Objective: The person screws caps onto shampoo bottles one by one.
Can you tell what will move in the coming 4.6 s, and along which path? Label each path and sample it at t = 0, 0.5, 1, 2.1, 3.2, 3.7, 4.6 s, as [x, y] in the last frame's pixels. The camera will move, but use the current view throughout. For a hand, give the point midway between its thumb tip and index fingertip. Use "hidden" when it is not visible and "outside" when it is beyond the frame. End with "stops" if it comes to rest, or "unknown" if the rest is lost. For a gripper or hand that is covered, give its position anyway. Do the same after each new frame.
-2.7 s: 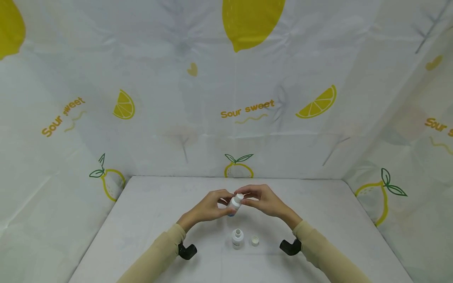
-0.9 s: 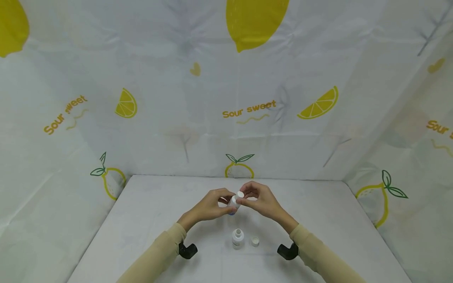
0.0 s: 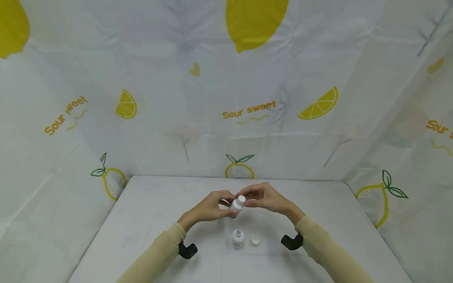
white screw cap: [255, 242] [255, 242] [255, 242] [255, 242] [255, 242] [256, 240] [254, 232]
left hand: [244, 210] [244, 209] [243, 206] [244, 206] [246, 212] [239, 235] [246, 237]
right hand: [246, 202] [245, 203] [245, 199] [245, 199] [262, 236] [262, 243] [258, 237]

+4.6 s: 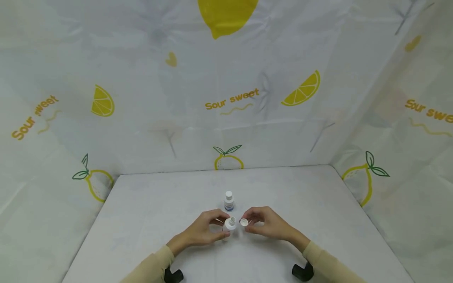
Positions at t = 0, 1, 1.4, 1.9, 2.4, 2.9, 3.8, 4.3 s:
white screw cap: [243, 222] [233, 212] stops
right hand: [248, 227] [238, 213] stops

